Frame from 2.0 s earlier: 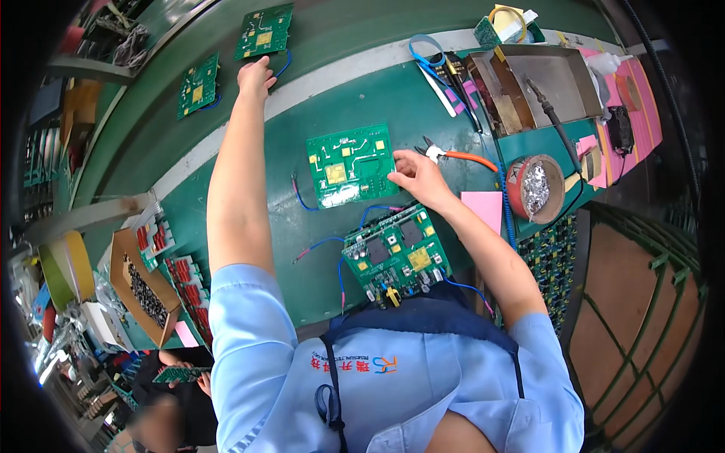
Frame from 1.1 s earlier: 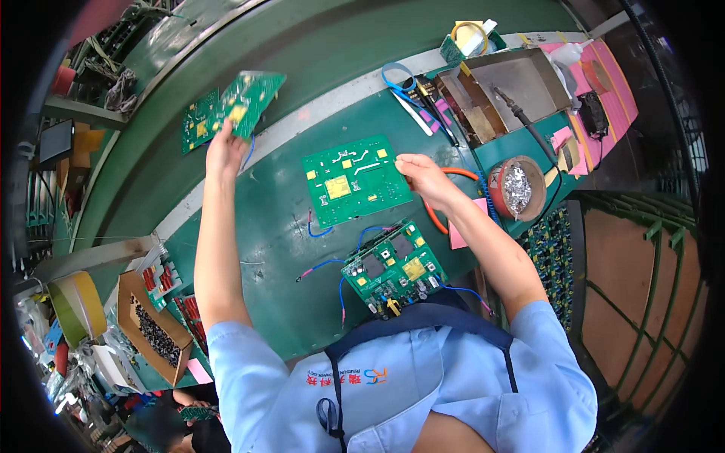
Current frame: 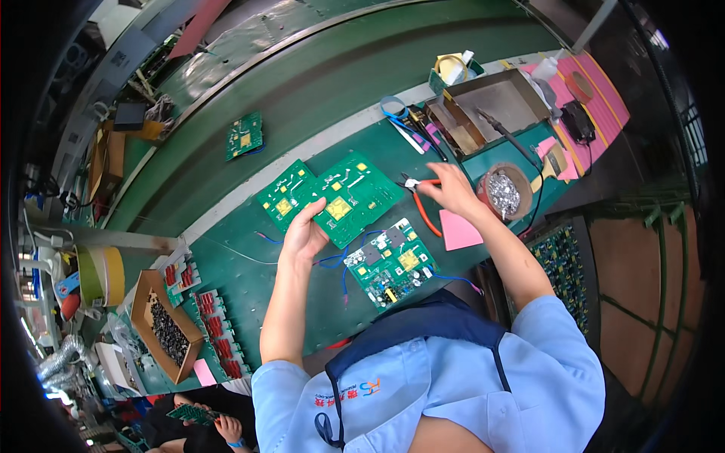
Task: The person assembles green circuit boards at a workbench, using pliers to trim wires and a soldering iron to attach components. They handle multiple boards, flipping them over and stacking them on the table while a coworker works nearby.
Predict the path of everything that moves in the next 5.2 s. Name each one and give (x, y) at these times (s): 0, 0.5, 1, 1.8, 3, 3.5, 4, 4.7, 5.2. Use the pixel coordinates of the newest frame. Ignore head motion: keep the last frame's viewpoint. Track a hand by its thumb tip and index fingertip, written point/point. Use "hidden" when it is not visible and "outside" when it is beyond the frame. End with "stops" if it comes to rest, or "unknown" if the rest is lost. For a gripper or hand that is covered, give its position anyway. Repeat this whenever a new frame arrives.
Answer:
green circuit board with blue wire: (353, 198) (297, 193) (287, 195) (295, 194) (376, 182) (379, 197) stops
green circuit board with blue wire: (244, 136) (244, 136) (244, 136) (244, 136) (244, 136) (244, 136) (289, 94) (300, 83) (209, 124)
orange-handled cutting pliers: (421, 189) (407, 184) (414, 164) (364, 194) (415, 153) (425, 162) (435, 178) (438, 172) (437, 166)
left hand: (323, 199)/(336, 189) (295, 217)/(290, 198) (287, 218)/(279, 200) (299, 216)/(290, 199) (314, 206)/(323, 191) (270, 133)/(265, 136) (276, 119)/(277, 121) (280, 105)/(287, 106) (256, 156)/(285, 145)
right hand: (419, 193)/(425, 169) (421, 201)/(418, 178) (419, 183)/(416, 162) (395, 192)/(375, 179) (406, 179)/(404, 166) (420, 177)/(425, 161) (428, 194)/(432, 180) (428, 189)/(431, 178) (430, 184)/(429, 176)

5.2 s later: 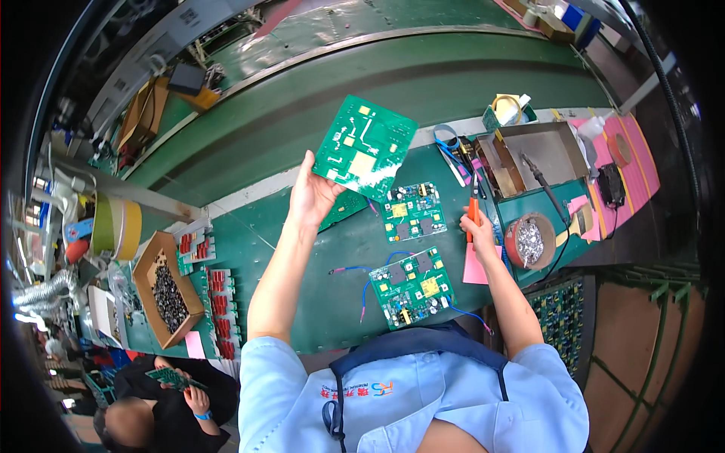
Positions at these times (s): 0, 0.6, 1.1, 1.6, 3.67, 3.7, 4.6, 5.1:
green circuit board with blue wire: (365, 148) (372, 372) (375, 261) (365, 243) (389, 226) (394, 220) (405, 200) (409, 201)
orange-handled cutting pliers: (473, 202) (466, 181) (449, 170) (443, 176) (455, 174) (458, 174) (466, 180) (465, 184)
left hand: (306, 151)/(337, 148) (305, 182)/(338, 177) (311, 192)/(336, 188) (301, 192)/(340, 183) (345, 217)/(356, 205) (353, 226)/(360, 208) (348, 185)/(352, 184) (360, 192)/(368, 192)
right hand: (463, 217)/(464, 209) (456, 200)/(452, 189) (436, 192)/(426, 184) (431, 200)/(422, 193) (444, 192)/(435, 187) (446, 191)/(437, 187) (450, 209)/(440, 192) (453, 208)/(445, 196)

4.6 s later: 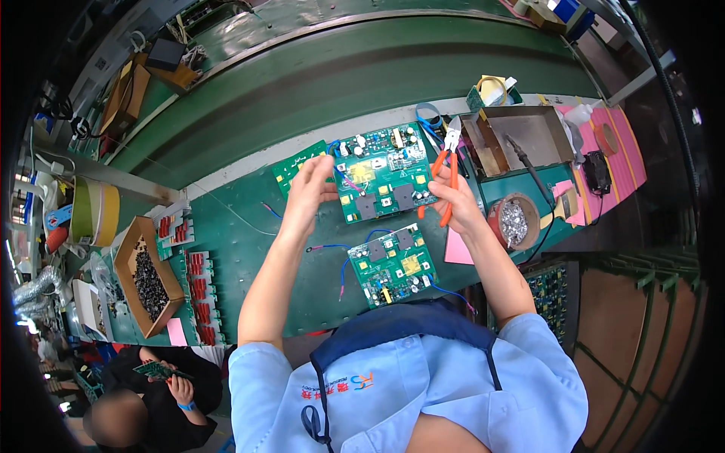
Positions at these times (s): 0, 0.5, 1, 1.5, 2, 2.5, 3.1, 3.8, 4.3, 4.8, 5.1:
green circuit board with blue wire: (298, 171) (298, 171) (298, 171) (298, 171) (314, 173) (292, 161) (280, 173) (277, 172) (252, 181) (245, 186) (274, 170)
green circuit board with blue wire: (384, 172) (389, 175) (397, 187) stops
orange-handled cutting pliers: (449, 156) (448, 160) (437, 177) (429, 181) (462, 184) (475, 177) (395, 186) (365, 195) (350, 181) (406, 142) (419, 148)
left hand: (326, 159)/(331, 159) (339, 167)/(348, 167) (364, 189)/(363, 189) (353, 184)/(346, 179) (284, 179)/(287, 179) (268, 177)/(275, 169) (287, 181)/(294, 170) (297, 189)/(300, 178) (279, 190)/(283, 182) (266, 198)/(268, 186) (274, 194)/(276, 178)
right hand: (432, 185)/(421, 167) (435, 184)/(426, 172) (430, 197)/(430, 191) (425, 195)/(431, 183) (456, 195)/(456, 189) (472, 195)/(460, 180) (413, 210)/(408, 170) (391, 216)/(381, 184) (369, 204)/(361, 174) (415, 151)/(394, 158) (424, 163)/(407, 166)

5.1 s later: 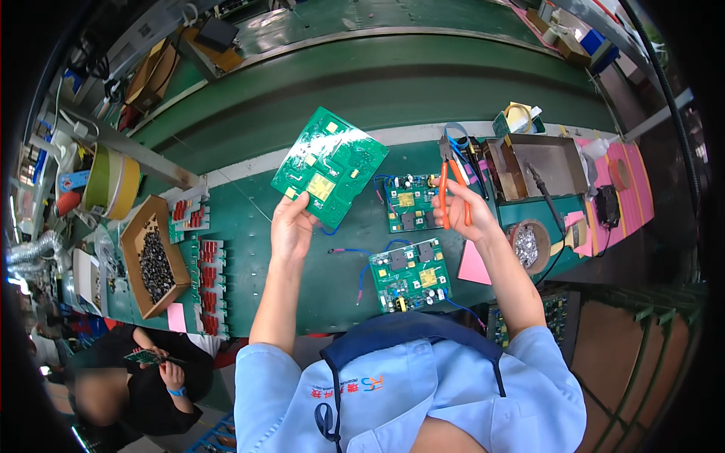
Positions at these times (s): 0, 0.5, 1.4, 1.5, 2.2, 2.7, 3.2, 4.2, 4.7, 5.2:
green circuit board with blue wire: (330, 166) (349, 168) (362, 168) (363, 167) (417, 192) (419, 204) stops
orange-handled cutting pliers: (449, 165) (451, 175) (461, 183) (462, 183) (474, 179) (470, 190) (448, 201) (459, 208) stops
left hand: (304, 192)/(308, 177) (320, 189)/(326, 176) (334, 181)/(342, 173) (337, 181)/(345, 174) (373, 193)/(372, 182) (384, 203)/(381, 198) (385, 204)/(383, 197) (400, 198)/(406, 194) (394, 176)/(395, 174) (318, 184)/(306, 174)
right hand: (452, 181)/(434, 182) (456, 192)/(440, 191) (465, 202)/(450, 199) (465, 201)/(450, 199) (456, 209)/(456, 187) (455, 219)/(454, 198) (452, 218)/(452, 197) (458, 226)/(477, 205) (456, 231)/(477, 209) (458, 223)/(471, 207)

